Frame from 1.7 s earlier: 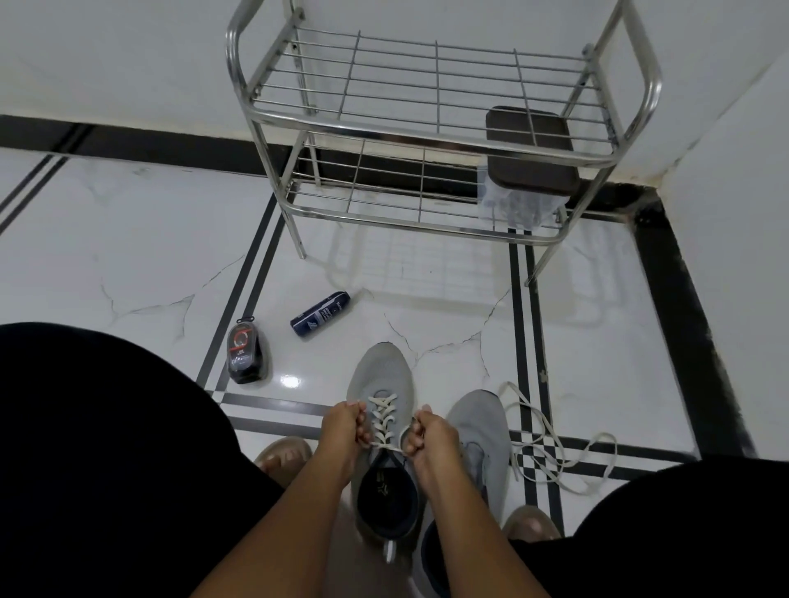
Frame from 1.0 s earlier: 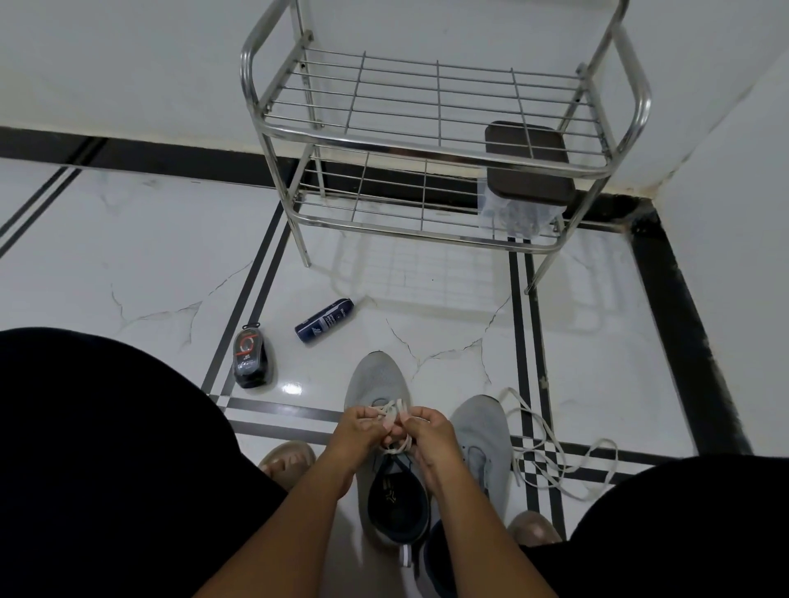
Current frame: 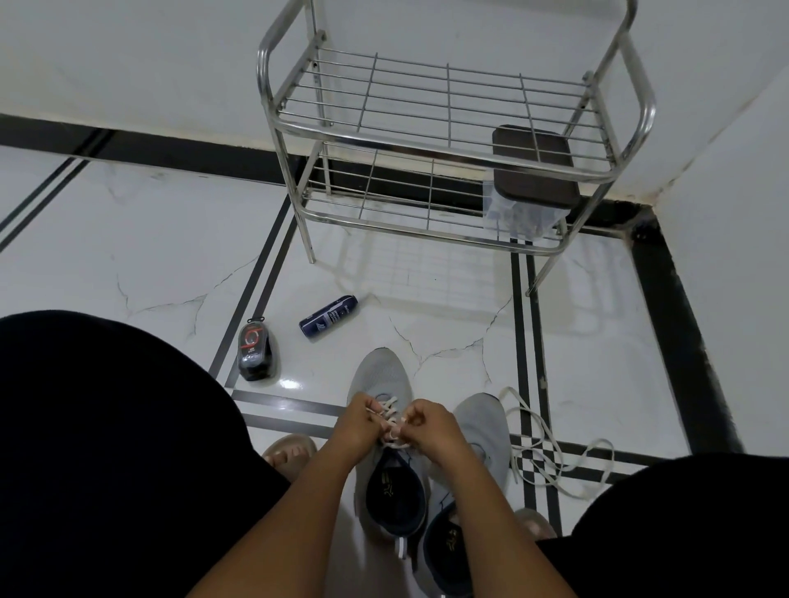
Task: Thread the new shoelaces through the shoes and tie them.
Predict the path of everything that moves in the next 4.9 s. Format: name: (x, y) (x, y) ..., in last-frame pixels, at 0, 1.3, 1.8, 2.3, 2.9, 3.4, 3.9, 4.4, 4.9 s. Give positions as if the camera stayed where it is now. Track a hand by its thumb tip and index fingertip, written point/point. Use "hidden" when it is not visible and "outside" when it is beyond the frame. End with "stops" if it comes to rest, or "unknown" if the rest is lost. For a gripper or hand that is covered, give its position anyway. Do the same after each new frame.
gray sneaker: (388, 449) (381, 430) (376, 437) (356, 427) (365, 419) stops
gray sneaker: (481, 462) (481, 462) (481, 462) (481, 462) (417, 451) (422, 466) (434, 494) (428, 510) (427, 514)
white shoelace: (391, 425) (376, 419) (370, 423) (356, 407) stops
white shoelace: (550, 454) (550, 454) (550, 454) (550, 454) (550, 454) (549, 447) (551, 450) (557, 473) (552, 463)
left hand: (381, 429)/(379, 414) (349, 410)/(342, 409) (354, 413)/(339, 409) (340, 442)/(332, 433) (421, 441)/(423, 425) (421, 433)/(414, 434) (433, 464)/(424, 456) (419, 483)/(421, 486) (425, 468)/(424, 471)
right hand: (396, 429)/(402, 426) (421, 424)/(419, 439) (409, 434)/(410, 453) (414, 457)/(413, 469) (480, 456)/(471, 461) (510, 455)/(516, 457) (562, 393)/(564, 384) (469, 452)/(457, 467) (450, 475)/(440, 484)

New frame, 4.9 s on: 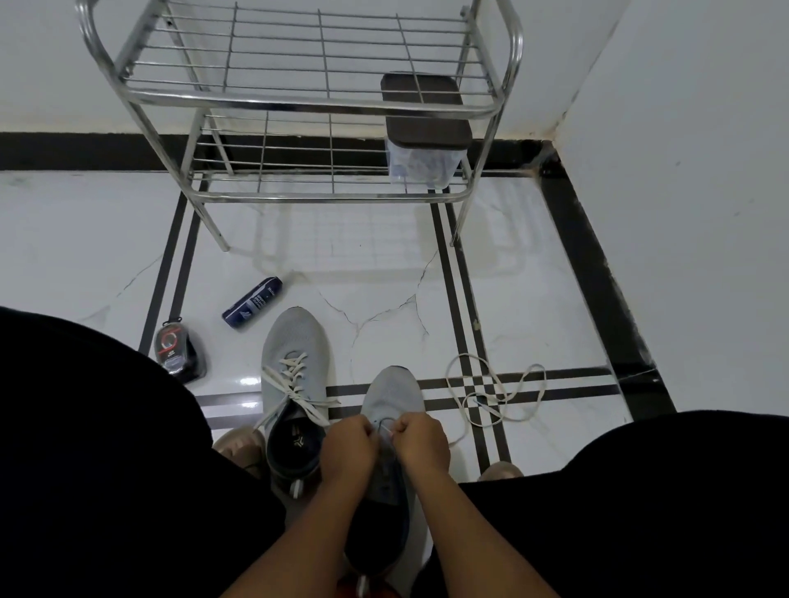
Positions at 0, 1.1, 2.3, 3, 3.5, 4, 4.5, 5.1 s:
white shoelace: (487, 393) (485, 395) (488, 395) (475, 406) (453, 416) (453, 411) (443, 416) (463, 406)
left hand: (373, 427)/(374, 430) (371, 430)/(374, 429) (374, 417)/(379, 417) (321, 321)/(322, 326) (277, 358)/(288, 350) (358, 411)/(354, 421) (322, 380)/(295, 361) (358, 418)/(361, 415)
right hand: (398, 427)/(390, 438) (384, 433)/(379, 432) (401, 435)/(405, 437) (425, 461)/(424, 454) (425, 459)/(425, 453) (423, 460)/(423, 454) (422, 459)/(423, 455) (402, 426)/(407, 423)

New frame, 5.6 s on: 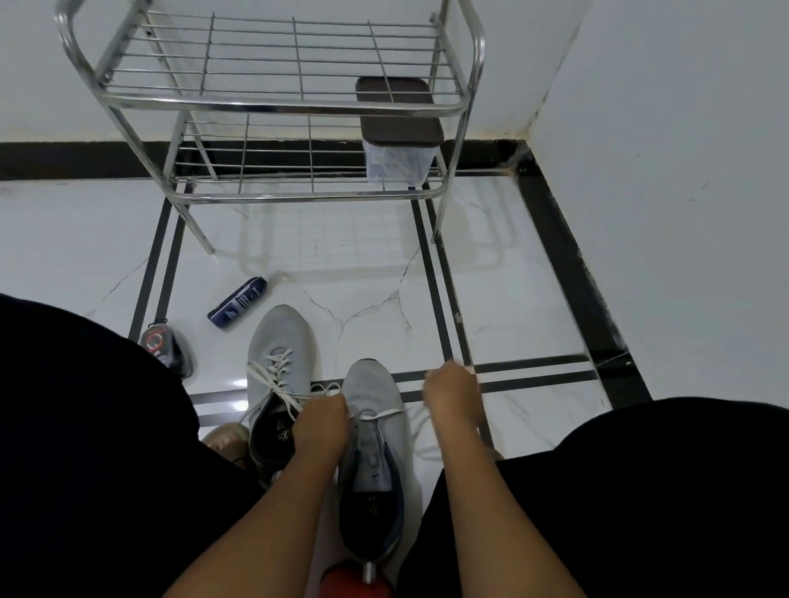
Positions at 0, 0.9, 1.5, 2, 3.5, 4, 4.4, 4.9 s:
white shoelace: (388, 413) (375, 411) (363, 412) (380, 412) (428, 315) (403, 314) (399, 312) (392, 316)
left hand: (338, 408)/(342, 407) (298, 382)/(301, 378) (353, 430)/(336, 442) (351, 430)/(338, 437) (382, 312)/(371, 335) (323, 336)/(309, 356) (300, 335)/(293, 349) (292, 345)/(292, 357)
right hand: (434, 371)/(444, 372) (394, 448)/(399, 448) (389, 407)/(389, 407) (424, 411)/(438, 408) (484, 294)/(482, 304) (519, 278)/(507, 252) (510, 263)/(508, 268) (505, 273)/(503, 273)

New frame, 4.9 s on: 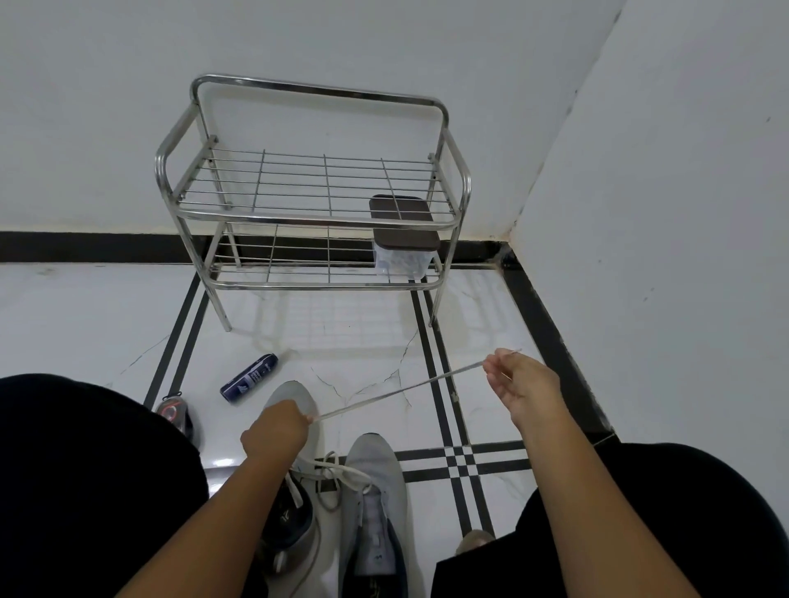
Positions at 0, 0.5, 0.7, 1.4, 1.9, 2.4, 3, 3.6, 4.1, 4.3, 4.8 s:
gray sneaker: (374, 524) (374, 524) (374, 524) (377, 525) (379, 529) (385, 535) (389, 540) (384, 537) (380, 534) (381, 531) (378, 539)
white shoelace: (397, 392) (359, 463) (355, 461) (344, 447) (343, 453) (342, 467) (341, 466) (339, 463) (343, 462) (350, 461) (394, 484)
left hand: (303, 419)/(301, 431) (378, 404)/(390, 415) (386, 402)/(388, 415) (366, 482)/(369, 489) (368, 489)/(372, 493) (369, 499)/(366, 499) (372, 506)/(373, 501) (366, 498)/(368, 499) (364, 498)/(354, 491) (372, 518)/(342, 492) (371, 509)/(335, 491)
right hand: (495, 357)/(493, 356) (388, 411)/(387, 411) (398, 403)/(394, 404) (396, 509)/(389, 519) (400, 516)/(385, 518) (401, 517)/(386, 508) (394, 514)/(384, 513) (387, 500)/(382, 506) (389, 491)/(389, 489) (410, 482)/(406, 486) (503, 370)/(504, 368)

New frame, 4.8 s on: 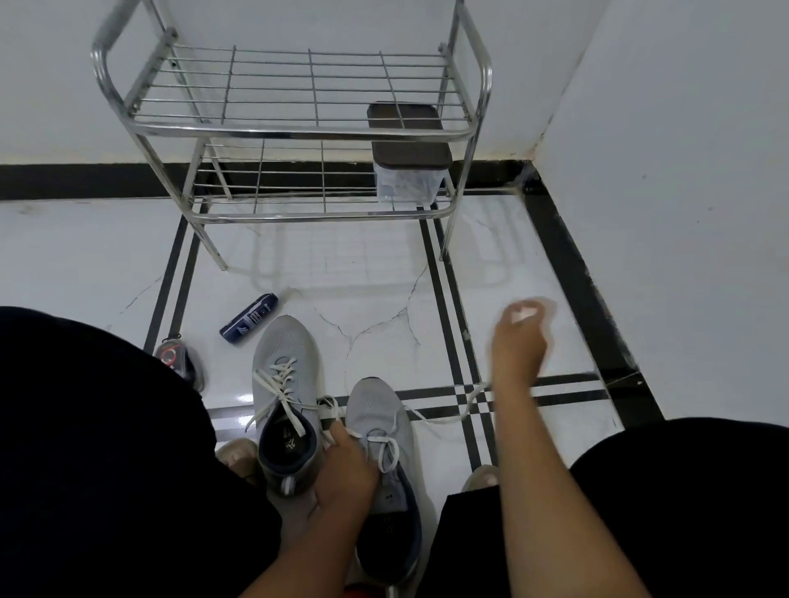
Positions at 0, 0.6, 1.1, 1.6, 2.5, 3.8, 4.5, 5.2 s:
gray sneaker: (386, 478) (393, 480) (390, 480) (390, 477) (369, 461) stops
white shoelace: (401, 428) (408, 433) (402, 432) (401, 436) (403, 429) (425, 224) (432, 235) (431, 236)
left hand: (378, 448)/(342, 432) (364, 457)/(371, 428) (366, 460)/(372, 433) (358, 445)/(358, 439) (369, 257)/(358, 278) outside outside outside
right hand: (523, 309)/(524, 306) (510, 408)/(516, 402) (409, 431)/(409, 430) (427, 417)/(416, 420) (450, 166)/(447, 163) outside outside outside

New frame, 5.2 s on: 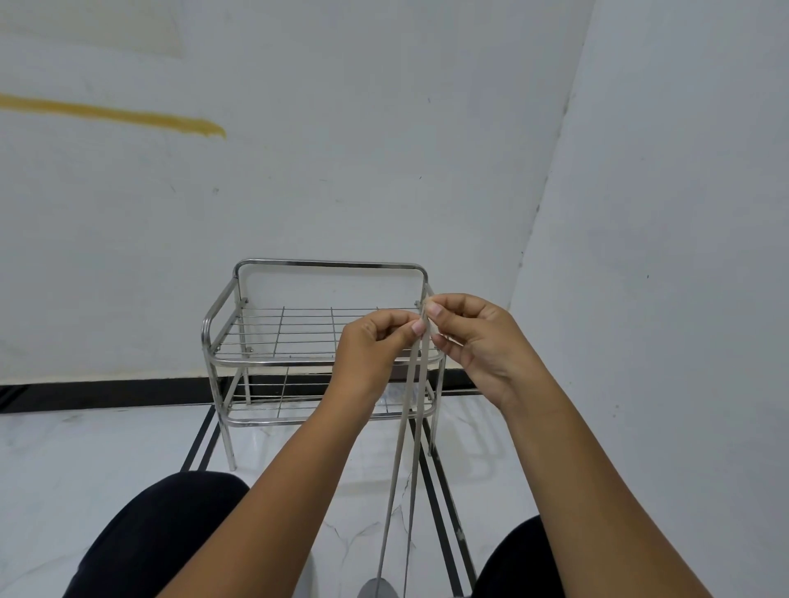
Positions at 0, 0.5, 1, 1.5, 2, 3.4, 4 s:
gray sneaker: (378, 589) (378, 589) (378, 589) (378, 589) (378, 589) outside outside
white shoelace: (411, 434) (407, 433) (411, 432) (404, 470) outside outside outside
left hand: (422, 322)/(423, 319) (420, 319)/(421, 325) (429, 326)/(432, 330) (415, 336)/(417, 342) outside outside (350, 560)/(347, 570)
right hand: (426, 307)/(427, 304) (424, 306)/(420, 303) (428, 298)/(424, 299) (429, 312)/(426, 319) outside outside outside

